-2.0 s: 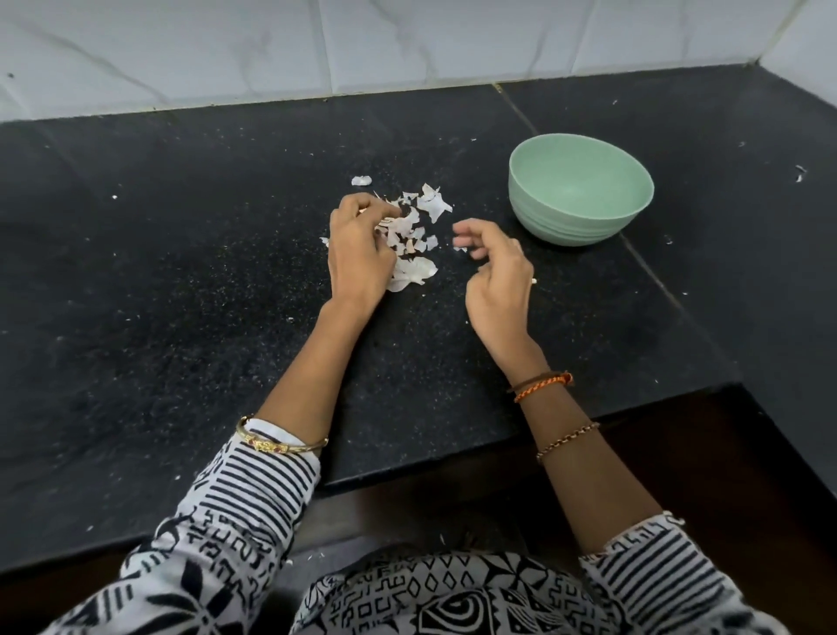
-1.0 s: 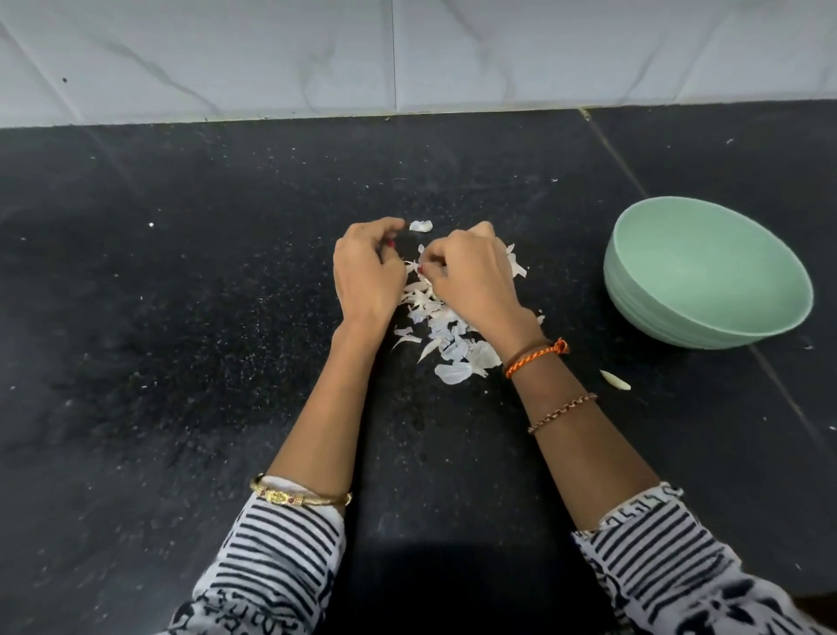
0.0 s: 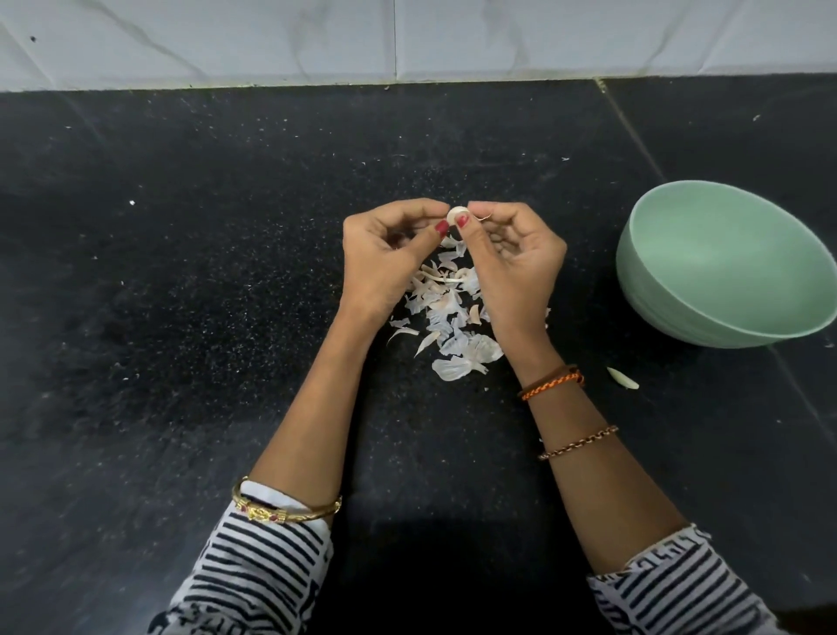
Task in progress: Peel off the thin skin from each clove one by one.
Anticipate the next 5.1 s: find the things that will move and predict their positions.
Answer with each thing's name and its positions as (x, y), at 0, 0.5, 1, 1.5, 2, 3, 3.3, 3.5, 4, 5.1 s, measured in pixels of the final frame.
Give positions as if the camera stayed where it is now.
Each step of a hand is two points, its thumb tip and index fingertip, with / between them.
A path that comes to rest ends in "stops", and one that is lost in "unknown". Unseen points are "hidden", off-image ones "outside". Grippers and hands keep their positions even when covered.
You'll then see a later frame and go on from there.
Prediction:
plump garlic clove: (458, 215) (462, 216) (459, 225) (476, 209) (451, 221) (451, 228) (447, 234) (447, 236) (446, 240) (491, 205)
left hand: (446, 224)/(446, 204) (448, 230)/(446, 207) (444, 232)/(439, 216) (422, 213)/(431, 207) (445, 208)/(445, 216) (444, 204)/(445, 222) (440, 206)/(442, 216) (442, 210)/(443, 223) (441, 207)/(444, 232) (420, 204)/(424, 191)
right hand: (461, 215)/(468, 202) (466, 218)/(471, 196) (460, 224)/(462, 220) (475, 210)/(481, 188) (454, 229)/(466, 192) (448, 235)/(448, 214) (445, 238)/(444, 220) (445, 242)/(445, 221) (445, 243)/(442, 225) (491, 214)/(488, 195)

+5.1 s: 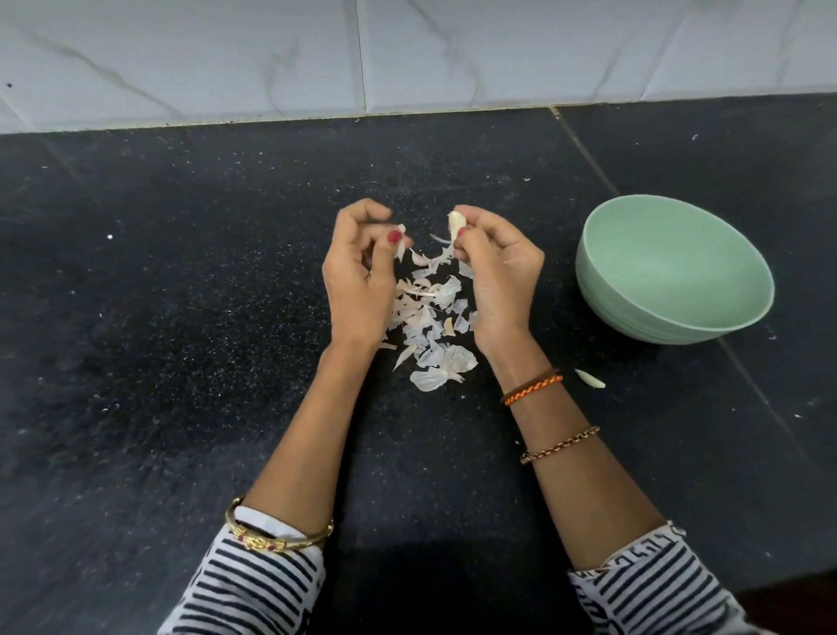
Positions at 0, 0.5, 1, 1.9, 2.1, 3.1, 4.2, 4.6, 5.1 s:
plump garlic clove: (456, 224) (424, 239) (432, 239) (426, 240) (427, 243) (427, 246) (420, 252) (431, 243) (420, 250)
left hand: (390, 226)/(393, 214) (416, 240)/(424, 237) (420, 240)/(424, 244) (419, 240)/(427, 237) (419, 242)/(430, 240) (421, 245)/(425, 233) (424, 248)/(426, 246) (430, 245)/(436, 241) (426, 244)/(424, 242)
right hand: (457, 232)/(453, 216) (430, 246)/(434, 214) (434, 243)/(427, 224) (430, 247)/(430, 216) (432, 248)/(427, 218) (432, 251)/(430, 224) (424, 258)/(424, 230) (434, 248)/(432, 217) (423, 260)/(426, 229)

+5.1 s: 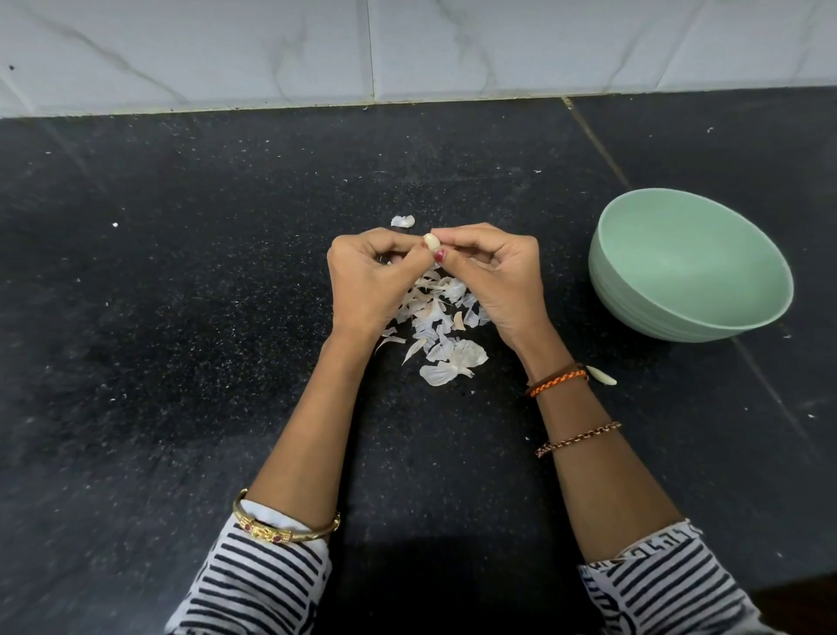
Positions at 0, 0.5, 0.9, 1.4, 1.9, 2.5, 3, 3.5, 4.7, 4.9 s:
plump garlic clove: (432, 242) (435, 241) (450, 224) (446, 223) (437, 236) (428, 249) (427, 252) (429, 256) (429, 241) (432, 242)
left hand: (438, 236)/(435, 234) (430, 239)/(435, 234) (414, 235)/(418, 252) (419, 220)/(438, 219) (423, 229)/(422, 225) (422, 238)/(412, 226) (417, 240)/(412, 230) (423, 244)/(416, 234) (417, 238)/(402, 230) (421, 241)/(406, 233)
right hand: (434, 252)/(438, 221) (438, 247)/(430, 231) (449, 231)/(446, 215) (451, 234)/(447, 214) (449, 239)/(445, 210) (444, 250)/(440, 254) (445, 248)/(434, 248) (445, 251)/(438, 258) (440, 246)/(433, 241) (443, 249)/(438, 244)

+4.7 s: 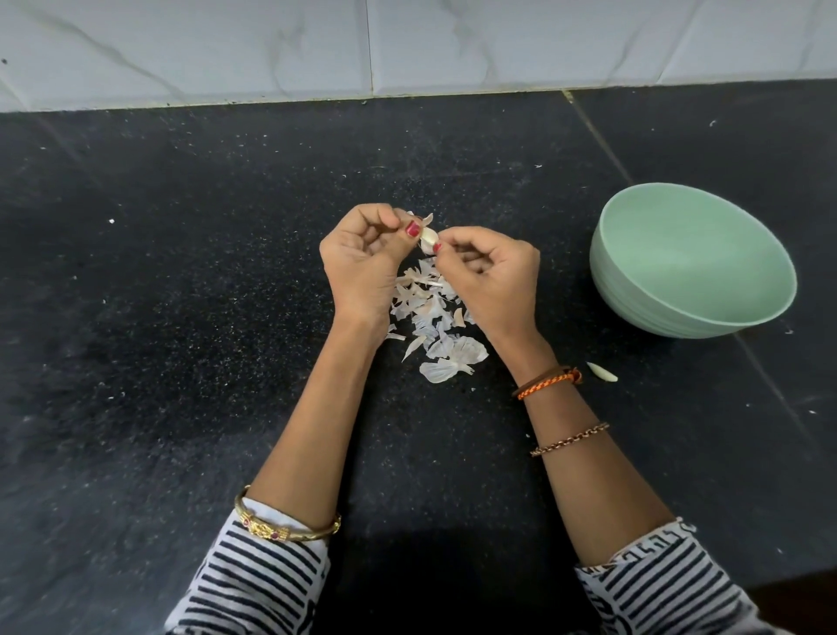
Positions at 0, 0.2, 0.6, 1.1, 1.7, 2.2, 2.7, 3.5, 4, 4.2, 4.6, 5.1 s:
plump garlic clove: (429, 237) (432, 238) (438, 240) (439, 231) (434, 232) (436, 239) (427, 230) (430, 250) (451, 228) (445, 231) (441, 233) (436, 234)
left hand: (417, 234)/(402, 226) (420, 237)/(406, 229) (423, 242)/(404, 239) (423, 223)/(400, 226) (419, 229)/(389, 233) (423, 235)/(393, 238) (412, 223)/(381, 236) (410, 215)/(381, 233) (385, 207)/(415, 222) (433, 208)/(440, 242) (430, 222)/(435, 220) (419, 210)/(431, 230)
right hand: (440, 242)/(432, 237) (443, 245)/(438, 240) (446, 244)/(439, 244) (455, 235)/(446, 231) (444, 232)/(444, 206) (448, 231)/(434, 226) (462, 212)/(459, 218) (427, 242)/(417, 236) (459, 225)/(445, 211) (458, 225)/(450, 214) (447, 230)/(447, 207) (475, 220)/(462, 220)

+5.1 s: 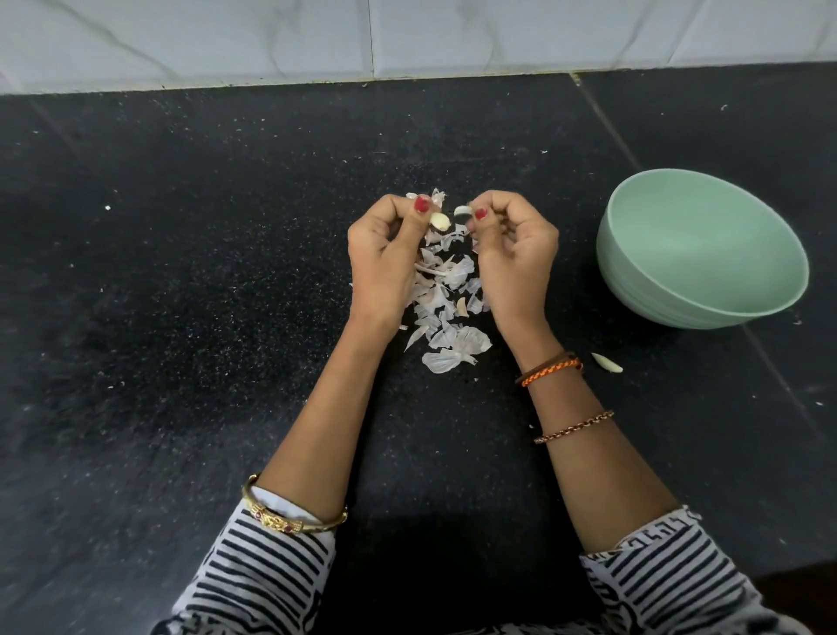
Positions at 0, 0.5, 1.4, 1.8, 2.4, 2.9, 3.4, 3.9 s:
plump garlic clove: (439, 221) (441, 217) (450, 216) (450, 210) (448, 220) (482, 206) (547, 266) (612, 326)
left hand: (422, 197)/(434, 217) (424, 209)/(417, 195) (439, 212)/(445, 199) (430, 215)/(438, 206) (428, 224)/(431, 230) (412, 204)/(426, 212) (417, 226)/(422, 200) (434, 279)/(449, 244)
right hand: (479, 207)/(465, 207) (435, 220)/(443, 199) (449, 223)/(474, 183) (451, 222)/(470, 180) (449, 228)/(457, 197) (481, 204)/(469, 210) (511, 223)/(501, 212) (590, 327)/(604, 317)

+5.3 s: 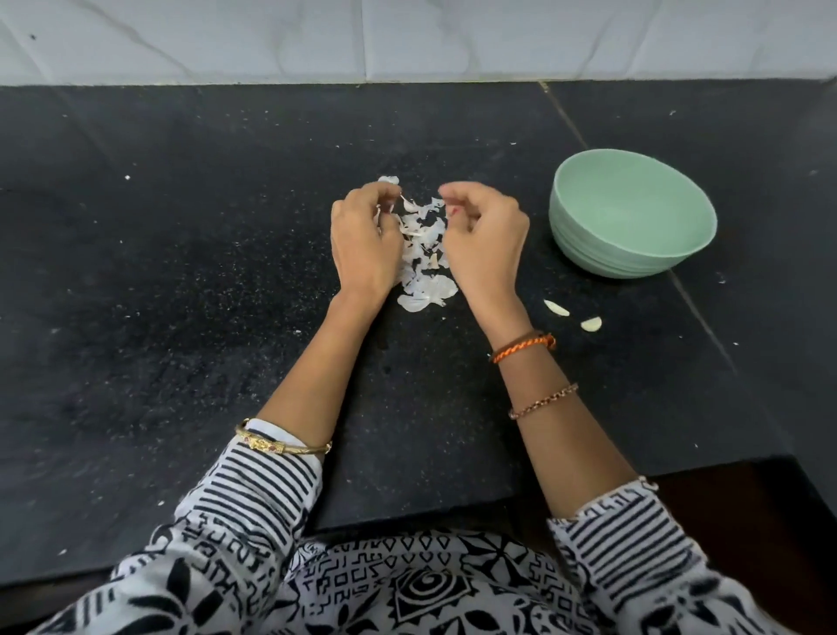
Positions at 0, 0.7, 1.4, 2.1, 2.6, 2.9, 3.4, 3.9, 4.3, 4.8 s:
garlic clove with thin pointed tip: (409, 206) (420, 198) (430, 190) (429, 186) (432, 190) (428, 198) (434, 200) (433, 199) (434, 185) (435, 188)
left hand: (374, 216)/(394, 189) (370, 190)/(382, 176) (395, 178)/(402, 174) (413, 185)/(418, 183) (424, 185)/(427, 189) (416, 200)/(419, 208) (423, 202)/(421, 212) (416, 186)/(418, 191) (423, 190)/(410, 220) (429, 186)/(425, 198)
right hand: (461, 212)/(441, 187) (404, 201)/(403, 179) (434, 193)/(429, 172) (441, 185)/(435, 165) (441, 179)/(434, 168) (433, 187)/(429, 175) (434, 187)/(425, 173) (431, 192)/(423, 189) (437, 177)/(430, 175) (437, 182)/(427, 173)

